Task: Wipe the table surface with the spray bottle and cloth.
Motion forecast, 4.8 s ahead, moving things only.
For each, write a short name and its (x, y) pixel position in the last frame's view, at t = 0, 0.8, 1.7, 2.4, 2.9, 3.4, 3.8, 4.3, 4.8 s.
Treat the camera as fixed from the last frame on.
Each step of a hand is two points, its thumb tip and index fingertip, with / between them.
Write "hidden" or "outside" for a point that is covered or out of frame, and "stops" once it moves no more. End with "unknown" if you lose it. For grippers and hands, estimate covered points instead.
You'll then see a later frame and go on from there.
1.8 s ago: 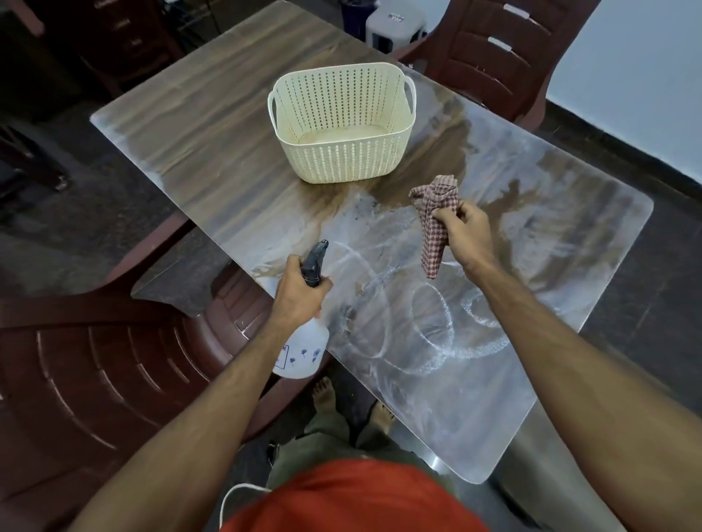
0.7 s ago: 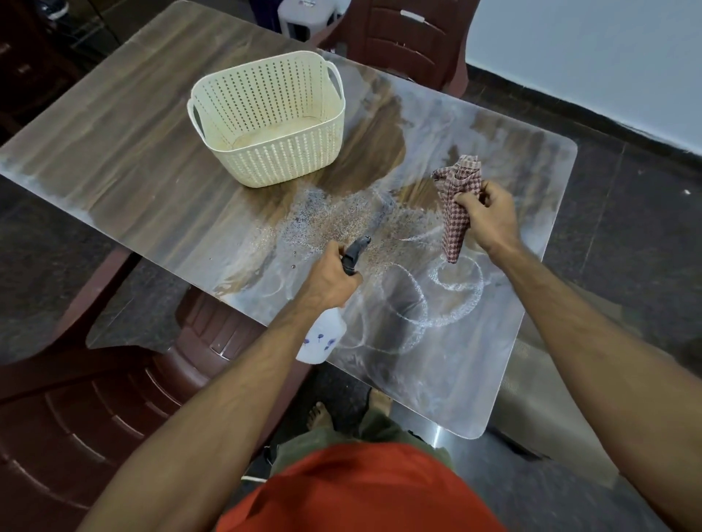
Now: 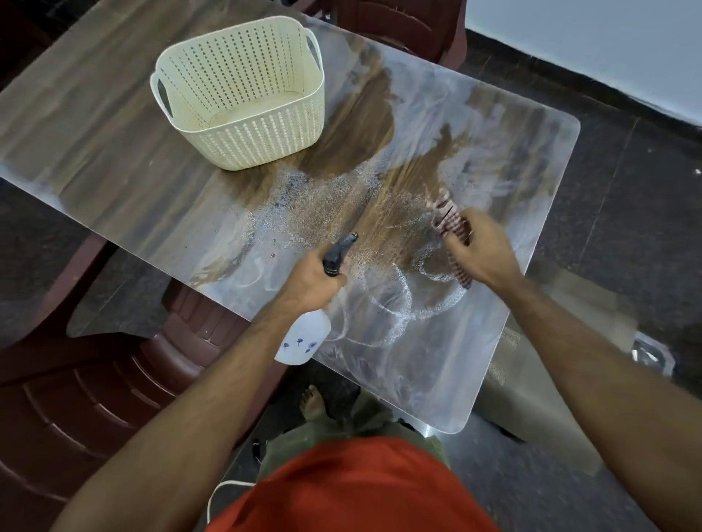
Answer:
white spray bottle with black trigger: (314, 303) (281, 253) (237, 251) (194, 259) (177, 270) (154, 281) (138, 292) (130, 302) (135, 303)
red and white checkered cloth: (452, 230) (385, 206) (354, 231) (330, 212) (282, 238) (263, 246) (279, 233) (278, 271) (255, 284)
left hand: (343, 275)/(345, 261) (296, 221)/(297, 203) (249, 218)/(247, 201) (205, 228)/(202, 208) (189, 238)/(184, 218) (162, 246)/(159, 228) (144, 257)/(142, 241) (135, 267)/(133, 250) (143, 268)/(137, 248)
right hand: (445, 231)/(453, 227) (359, 224)/(368, 196) (333, 248)/(337, 219) (306, 225)/(314, 200) (259, 263)/(262, 236) (238, 271)/(242, 240) (251, 251)/(262, 221) (255, 296)/(258, 260) (231, 316)/(230, 283)

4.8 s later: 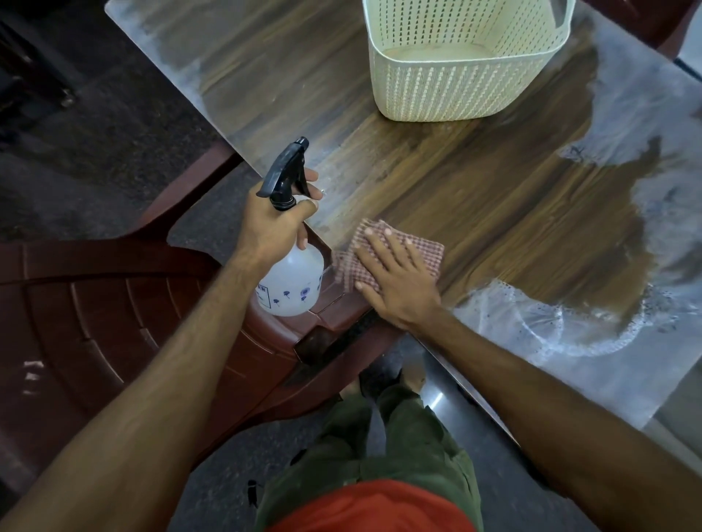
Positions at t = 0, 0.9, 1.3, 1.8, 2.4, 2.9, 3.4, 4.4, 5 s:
white spray bottle with black trigger: (291, 241) (377, 286) (407, 300) (439, 324) (450, 358) (456, 372) (476, 389) (531, 396) (547, 356)
red and white checkered cloth: (392, 256) (520, 262) (500, 332) (524, 319) (495, 344) (514, 342) (565, 344) (592, 358) (594, 357)
left hand: (309, 204)/(313, 180) (402, 253)/(409, 233) (434, 267)/(440, 246) (465, 291)/(472, 268) (471, 318)/(490, 297) (480, 332)/(495, 312) (498, 346)/(527, 322) (578, 374)/(592, 367) (600, 342)/(608, 337)
right hand: (359, 282)/(361, 245) (486, 273)/(499, 240) (469, 355)/(470, 313) (493, 340)/(496, 299) (463, 371)/(463, 327) (479, 364)/(484, 320) (528, 358)/(536, 317) (553, 367)/(566, 331) (556, 368)/(564, 335)

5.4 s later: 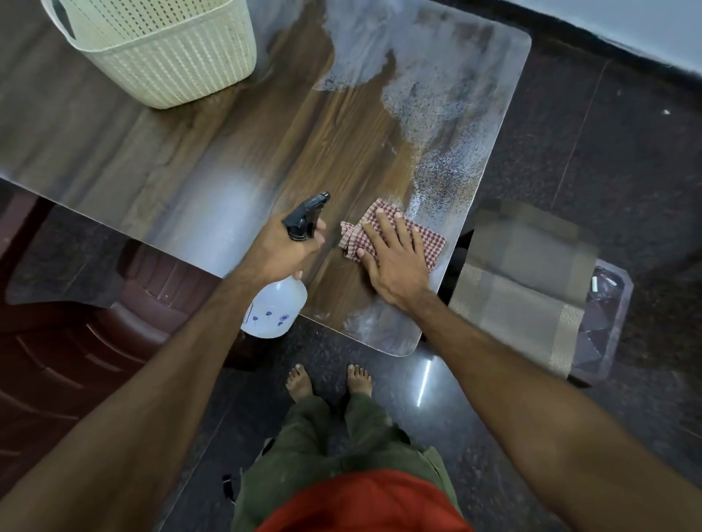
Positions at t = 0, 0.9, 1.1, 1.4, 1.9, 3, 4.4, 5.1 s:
white spray bottle with black trigger: (284, 273) (281, 370) (278, 382) (272, 394) (244, 363) (240, 345) (295, 242) (302, 209)
red and white checkered cloth: (392, 236) (412, 173) (413, 176) (414, 190) (385, 297) (382, 305) (434, 201) (441, 181)
left hand: (316, 241)/(323, 232) (314, 342)/(321, 333) (312, 358)/(320, 347) (308, 368)/(316, 357) (273, 327)/(278, 311) (266, 309)/(270, 292) (319, 208)/(322, 189) (327, 176)/(331, 154)
right hand: (363, 251)/(369, 224) (384, 180)/(390, 158) (383, 181)/(390, 160) (384, 195)/(390, 172) (355, 320)/(360, 281) (353, 322)/(357, 285) (403, 213)/(415, 183) (411, 192)/(420, 165)

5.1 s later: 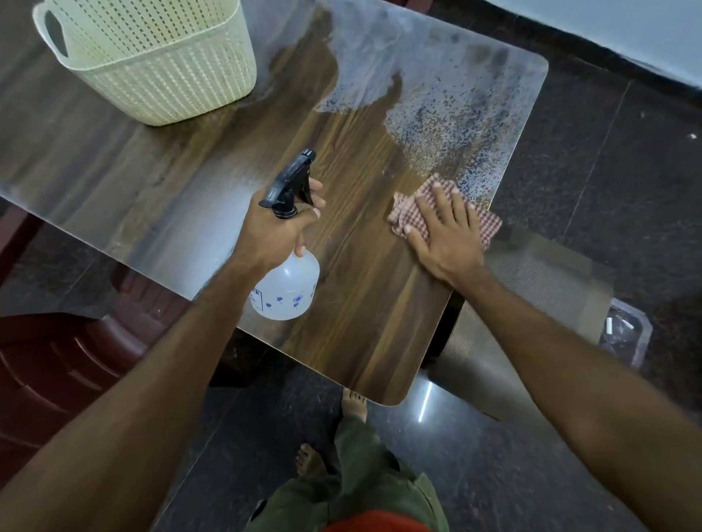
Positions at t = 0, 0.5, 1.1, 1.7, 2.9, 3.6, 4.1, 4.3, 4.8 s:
white spray bottle with black trigger: (286, 247) (304, 228) (295, 192) (304, 142) (351, 78) (344, 66) (314, 59) (310, 73) (287, 95)
red and white checkered cloth: (443, 215) (432, 261) (419, 254) (398, 218) (428, 123) (445, 97) (458, 56) (409, 95) (430, 90)
left hand: (315, 212)/(319, 190) (336, 194)/(342, 171) (330, 159)/(338, 140) (339, 117)/(347, 101) (380, 50)/(387, 32) (369, 35)/(377, 20) (338, 29)/(344, 15) (337, 43)/(344, 30) (310, 63)/(311, 57)
right hand: (410, 226)/(423, 196) (402, 280)/(408, 247) (384, 271)/(397, 239) (364, 231)/(379, 203) (396, 133)/(406, 113) (414, 108)/(424, 87) (426, 56)/(445, 43) (381, 108)/(389, 85) (398, 97)/(412, 78)

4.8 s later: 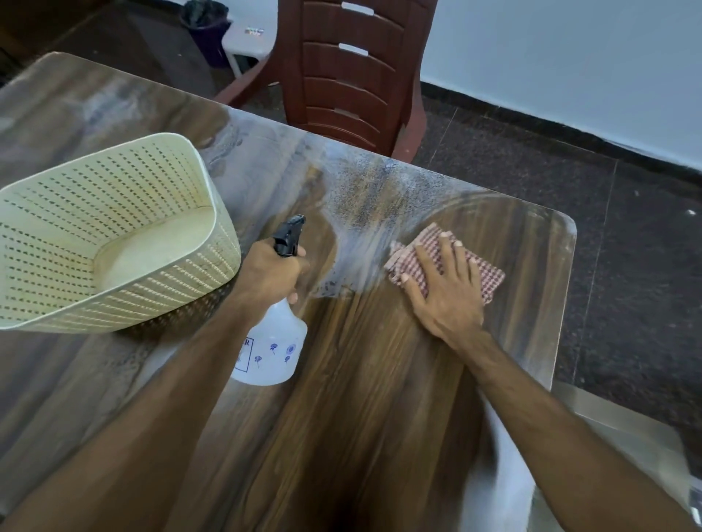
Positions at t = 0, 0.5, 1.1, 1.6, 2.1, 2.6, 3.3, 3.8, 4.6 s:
white spray bottle with black trigger: (275, 307) (250, 317) (236, 317) (241, 310) (238, 315) (225, 329) (158, 410) outside outside
red and white checkered cloth: (444, 265) (384, 253) (432, 203) (433, 230) (327, 229) (347, 171) (327, 244) (180, 264) (121, 215)
left hand: (302, 264)/(304, 258) (284, 267)/(284, 258) (271, 270)/(274, 256) (277, 265)/(280, 251) (272, 270)/(276, 255) (256, 280)/(259, 264) (202, 339)/(204, 315) outside (36, 218)/(24, 212)
right hand: (407, 275)/(420, 246) (345, 266)/(361, 234) (395, 204)/(417, 183) (397, 239)/(412, 214) (294, 256)/(295, 225) (315, 183)/(326, 158) (324, 230)/(316, 229) (162, 206)/(147, 231) (118, 221)/(138, 210)

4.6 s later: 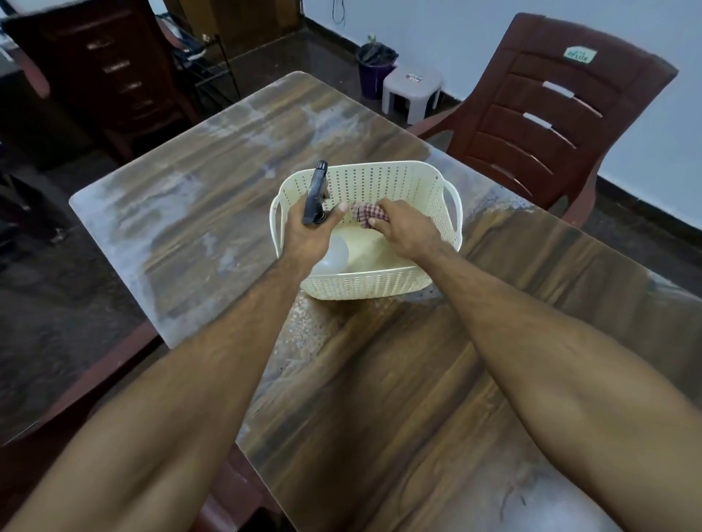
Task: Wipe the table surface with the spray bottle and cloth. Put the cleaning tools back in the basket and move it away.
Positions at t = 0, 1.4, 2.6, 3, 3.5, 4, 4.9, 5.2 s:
grey-brown woven placemat: outside outside outside outside outside outside outside (518, 487)
left hand: (344, 205)/(334, 197) (465, 298)/(457, 233) outside outside outside outside outside/(580, 498) (470, 438)/(476, 411)
right hand: (370, 219)/(377, 214) (512, 286)/(517, 270) outside outside outside outside outside outside

